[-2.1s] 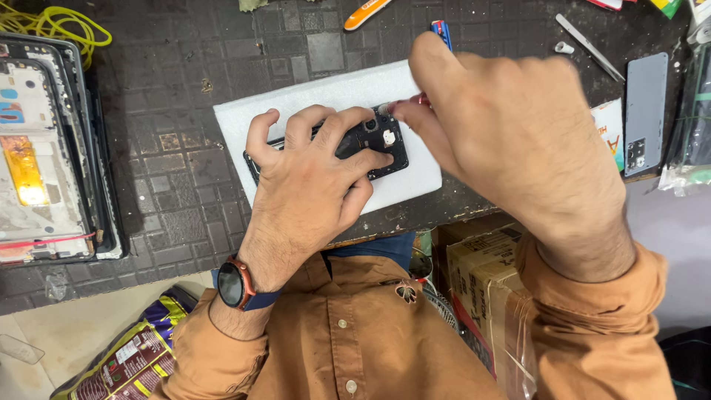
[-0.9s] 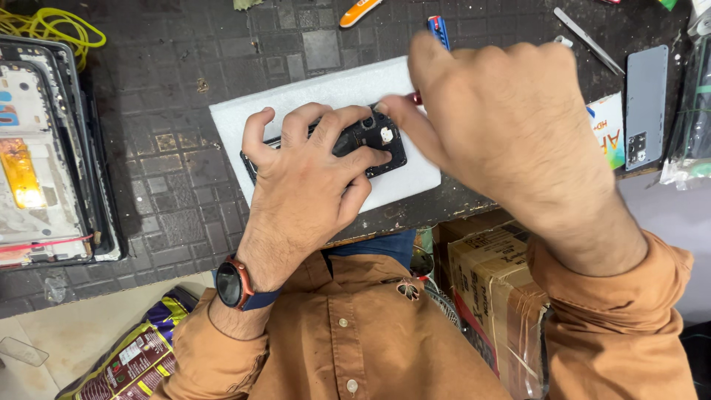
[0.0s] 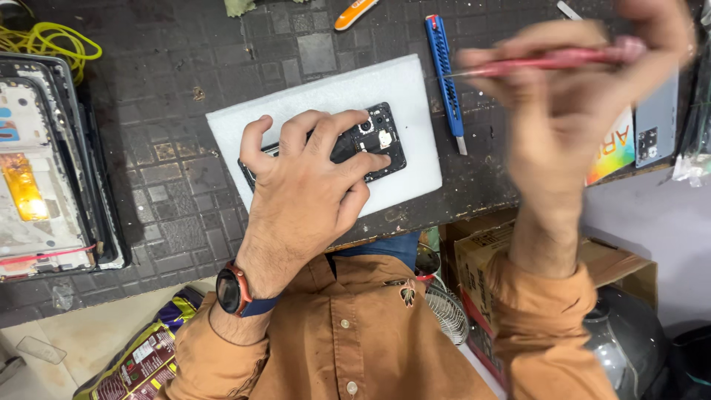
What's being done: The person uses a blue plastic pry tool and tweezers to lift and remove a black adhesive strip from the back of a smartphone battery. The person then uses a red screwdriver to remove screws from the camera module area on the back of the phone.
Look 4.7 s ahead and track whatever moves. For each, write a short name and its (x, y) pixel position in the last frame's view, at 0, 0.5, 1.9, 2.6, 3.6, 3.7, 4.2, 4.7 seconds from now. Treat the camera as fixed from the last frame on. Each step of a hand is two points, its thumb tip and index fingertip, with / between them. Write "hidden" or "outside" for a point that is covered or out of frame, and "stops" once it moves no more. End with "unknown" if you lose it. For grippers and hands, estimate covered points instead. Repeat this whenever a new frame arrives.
red precision screwdriver: (550, 60) (572, 151) (447, 187) (448, 198) (450, 193) (455, 177) (422, 97) (418, 103)
left hand: (363, 179)/(378, 168) (359, 180)/(379, 170) (394, 205)/(380, 200) (382, 190)/(375, 192) (384, 195)/(375, 181) (385, 199)/(371, 180) (369, 183)/(357, 165) (369, 182)/(357, 162)
right hand: (513, 61)/(619, 8) (550, 136)/(635, 144) (429, 188)/(486, 156) (419, 192)/(488, 184) (423, 186)/(497, 175) (427, 172)/(507, 151) (389, 108)/(455, 58) (386, 115)/(449, 71)

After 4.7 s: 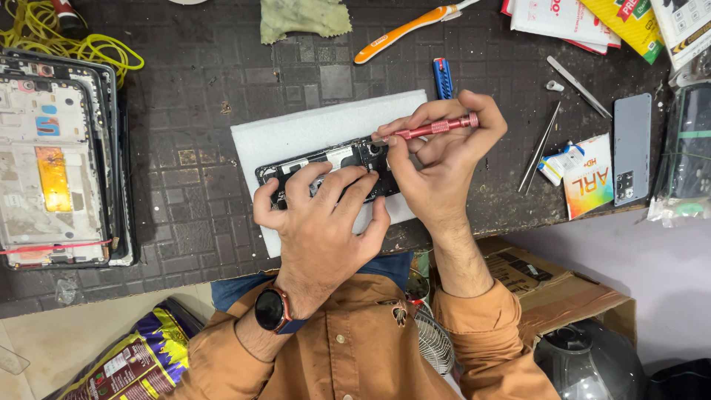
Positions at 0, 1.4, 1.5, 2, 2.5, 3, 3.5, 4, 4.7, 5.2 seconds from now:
red precision screwdriver: (428, 129) (382, 139) (389, 133) (396, 132) (387, 137) (429, 180) (692, 160) (689, 161) (499, 167) (479, 174)
left hand: (377, 198)/(368, 178) (378, 199)/(369, 178) (378, 198)/(370, 178) (378, 197)/(370, 179) (378, 198)/(368, 178) (376, 205)/(367, 183) (375, 202)/(366, 185) (375, 202)/(367, 184) (373, 204)/(360, 174) (379, 206)/(358, 164)
right hand: (397, 138)/(458, 103) (386, 138)/(416, 125) (379, 145)/(428, 126) (385, 129)/(436, 111) (379, 140)/(413, 118) (405, 169)/(433, 152) (692, 146)/outside (688, 152)/outside (487, 169)/(546, 140) (449, 174)/(532, 153)

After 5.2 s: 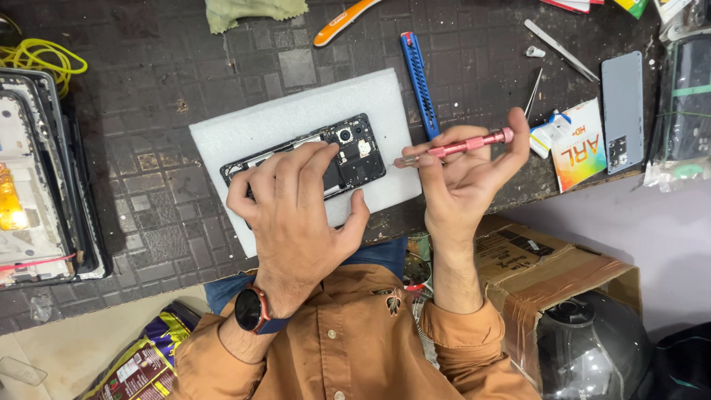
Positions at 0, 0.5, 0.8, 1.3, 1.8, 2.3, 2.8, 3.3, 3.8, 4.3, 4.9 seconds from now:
red precision screwdriver: (458, 147) (449, 160) (446, 162) (447, 159) (419, 190) (412, 160) (404, 172) (422, 171) (415, 172) (415, 160) (554, 131)
left hand: (355, 190)/(328, 148) (357, 189)/(329, 149) (356, 190)/(331, 147) (358, 188)/(331, 147) (359, 187)/(333, 149) (356, 186)/(331, 145) (358, 187)/(333, 149) (361, 187)/(335, 146) (361, 186)/(335, 147) (360, 187)/(334, 147) (358, 183)/(355, 157)
right hand: (427, 150)/(511, 119) (414, 164)/(505, 143) (410, 165)/(501, 147) (412, 162)/(502, 146) (389, 180)/(453, 193) (393, 163)/(418, 148) (403, 185)/(429, 165) (402, 182)/(448, 164) (407, 185)/(437, 154) (403, 176)/(426, 137) (542, 123)/(606, 98)

